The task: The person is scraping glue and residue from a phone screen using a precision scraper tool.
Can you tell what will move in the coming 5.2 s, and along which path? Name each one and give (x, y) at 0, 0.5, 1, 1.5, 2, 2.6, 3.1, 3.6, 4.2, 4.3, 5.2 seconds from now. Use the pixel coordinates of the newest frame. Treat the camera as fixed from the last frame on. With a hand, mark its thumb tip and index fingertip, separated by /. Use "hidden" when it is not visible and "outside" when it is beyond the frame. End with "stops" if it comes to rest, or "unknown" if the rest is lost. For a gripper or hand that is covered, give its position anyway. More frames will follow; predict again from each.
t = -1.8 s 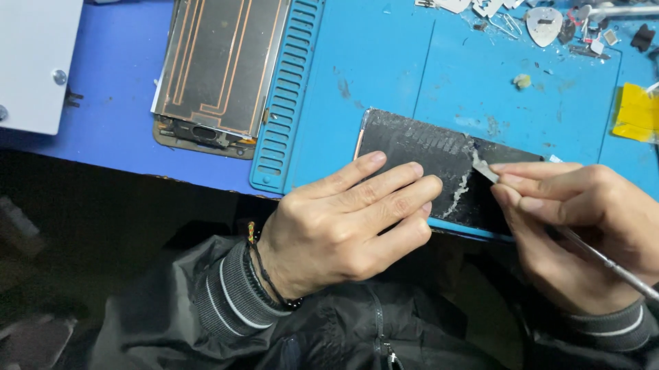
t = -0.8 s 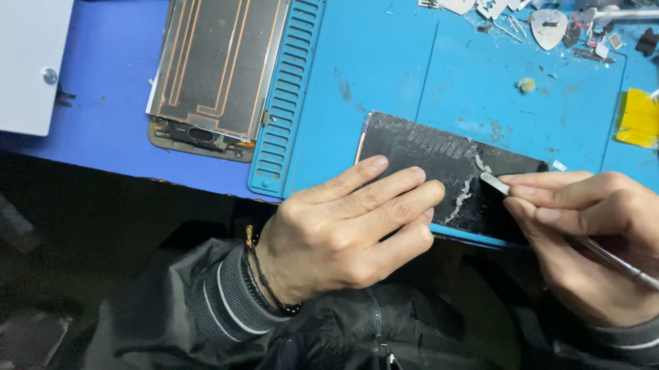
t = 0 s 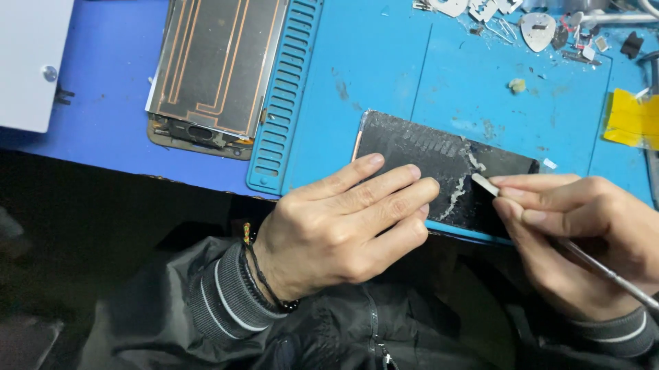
metal precision scraper tool: (569, 245) (578, 233) (581, 229) (571, 235) (574, 229) (578, 236) (576, 239) (573, 236) (569, 236) (566, 231) (589, 230)
left hand: (417, 209)/(412, 215) (417, 205)/(407, 217) (413, 205)/(408, 216) (413, 207)/(405, 218) (416, 209)/(409, 221) (416, 210)/(408, 219) (414, 210)/(407, 222) (415, 211)/(407, 220) (417, 211)/(408, 220) (413, 210)/(405, 221) (410, 207)/(398, 225)
right hand: (503, 205)/(543, 230) (506, 200)/(561, 227) (510, 201)/(560, 219) (498, 198)/(544, 226) (500, 194)/(556, 224) (507, 200)/(564, 231) (502, 203)/(557, 229) (503, 203)/(560, 230) (502, 199)/(556, 225) (494, 194)/(547, 224) (525, 215)/(516, 205)

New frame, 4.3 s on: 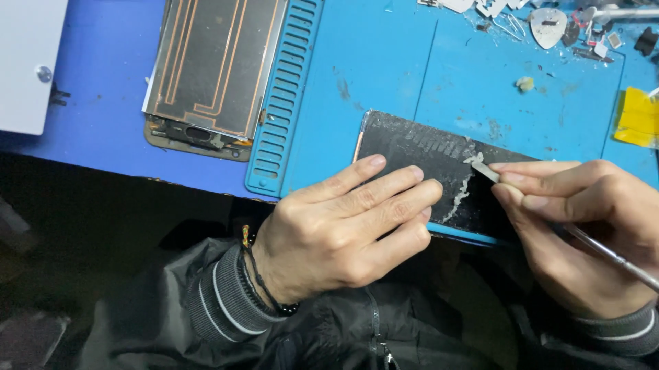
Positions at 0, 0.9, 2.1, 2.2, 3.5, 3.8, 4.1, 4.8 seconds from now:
metal precision scraper tool: (574, 231) (595, 230) (588, 223) (587, 224) (594, 240) (631, 232) (628, 237) (628, 241)
left hand: (419, 209)/(411, 221) (416, 207)/(403, 225) (419, 211)/(404, 229) (415, 212)/(402, 230) (426, 221)/(420, 228) (447, 203)/(439, 215) (442, 200)/(433, 211) (443, 207)/(436, 213)
right hand: (500, 193)/(554, 224) (530, 214)/(520, 204) (516, 194)/(549, 214) (511, 199)/(535, 215) (514, 215)/(555, 239) (541, 206)/(580, 231) (537, 204)/(583, 231) (538, 208)/(562, 226)

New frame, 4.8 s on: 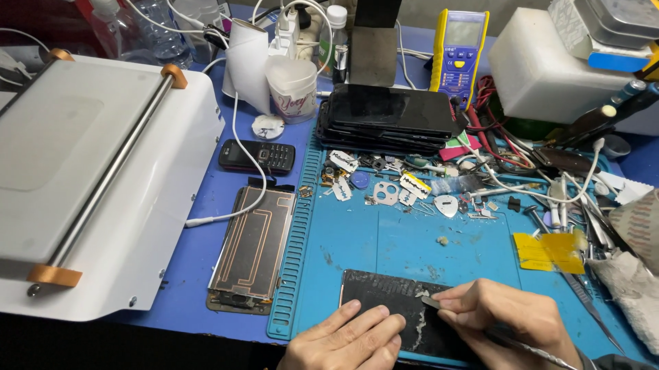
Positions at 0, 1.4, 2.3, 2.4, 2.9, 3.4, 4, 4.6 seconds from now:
metal precision scraper tool: (505, 339) (494, 349) (518, 360) (521, 362) (520, 361) (510, 359) (501, 359) (499, 359)
left hand: (391, 336)/(387, 341) (372, 351)/(363, 367) (373, 357)/outside (375, 360)/outside (376, 359)/outside (375, 358)/outside (379, 360)/outside (378, 358)/outside
right hand: (448, 327)/(465, 336) (449, 341)/(470, 349) (469, 348)/(482, 358) (471, 348)/(493, 360) (470, 349)/(493, 355) (465, 350)/(488, 352) (458, 350)/(479, 357) (450, 347)/(474, 357)

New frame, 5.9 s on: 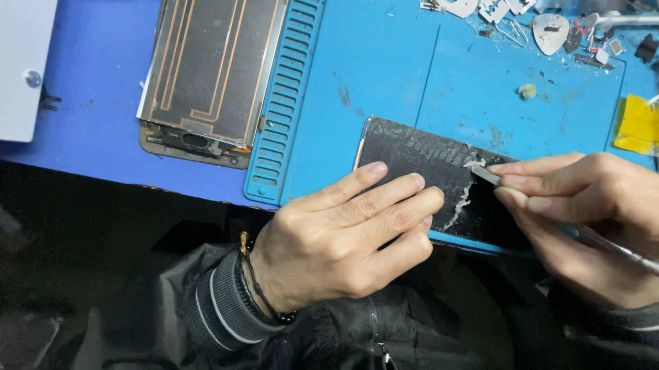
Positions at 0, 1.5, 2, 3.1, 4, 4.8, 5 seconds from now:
right hand: (510, 204)/(555, 227) (520, 200)/(556, 210) (520, 205)/(566, 215) (509, 192)/(559, 206) (507, 195)/(557, 216) (518, 203)/(565, 208) (508, 196)/(554, 208)

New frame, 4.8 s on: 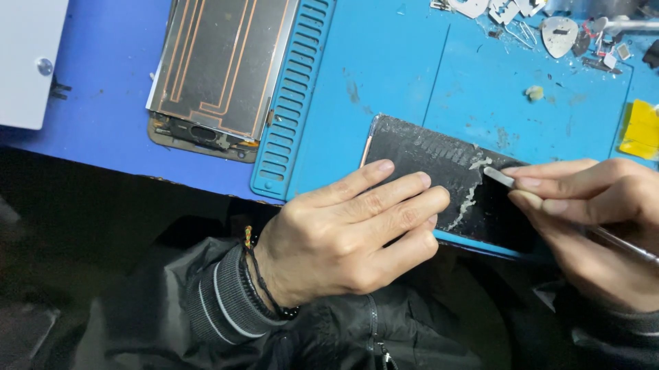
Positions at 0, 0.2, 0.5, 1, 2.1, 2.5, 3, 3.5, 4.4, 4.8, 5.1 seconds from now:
metal precision scraper tool: (595, 229) (590, 223) (595, 228) (584, 231) (591, 234) (587, 225) (591, 228) (609, 194) (632, 148) (592, 192) (506, 221)
left hand: (427, 214)/(412, 229) (425, 218)/(417, 227) (425, 213)/(410, 230) (425, 216)/(415, 225) (430, 217)/(423, 226) (431, 217)/(421, 226) (433, 217)/(422, 226) (434, 219)/(421, 234) (441, 225)/(441, 231) (444, 225)/(446, 231) (445, 225)/(440, 231)
right hand: (522, 206)/(570, 211) (513, 198)/(559, 210) (522, 204)/(566, 214) (506, 191)/(556, 222) (513, 197)/(568, 229) (506, 184)/(559, 212) (508, 186)/(562, 212) (624, 176)/(594, 196) (576, 144)/(574, 134) (551, 193)/(530, 162) (507, 229)/(481, 208)

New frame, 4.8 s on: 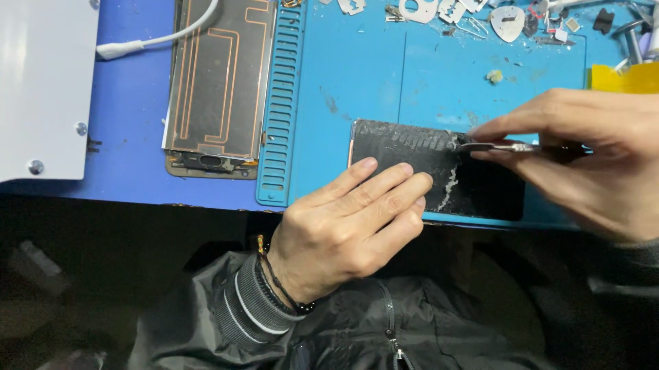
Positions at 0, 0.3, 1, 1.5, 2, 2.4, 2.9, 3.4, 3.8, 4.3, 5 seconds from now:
metal precision scraper tool: (541, 149) (475, 191) (506, 195) (470, 170) (494, 194) (576, 146) (471, 228) (619, 190) (651, 238) (656, 234) (518, 34)
left hand: (411, 200)/(413, 205) (411, 200)/(407, 206) (406, 204)/(411, 203) (405, 203)/(412, 202) (407, 200)/(409, 201) (407, 199)/(400, 210) (404, 198)/(403, 203) (412, 212)/(423, 208) (416, 247)/(430, 236) (398, 179)/(432, 154) (431, 171)/(457, 122)
right hand: (509, 157)/(481, 133) (481, 198)/(449, 183) (486, 194)/(460, 180) (476, 147)/(476, 142) (482, 189)/(456, 174) (526, 132)/(544, 136) (465, 192)/(450, 184) (565, 159)/(568, 159) (608, 219)/(592, 207) (640, 187)/(629, 229) (464, 42)/(482, 26)

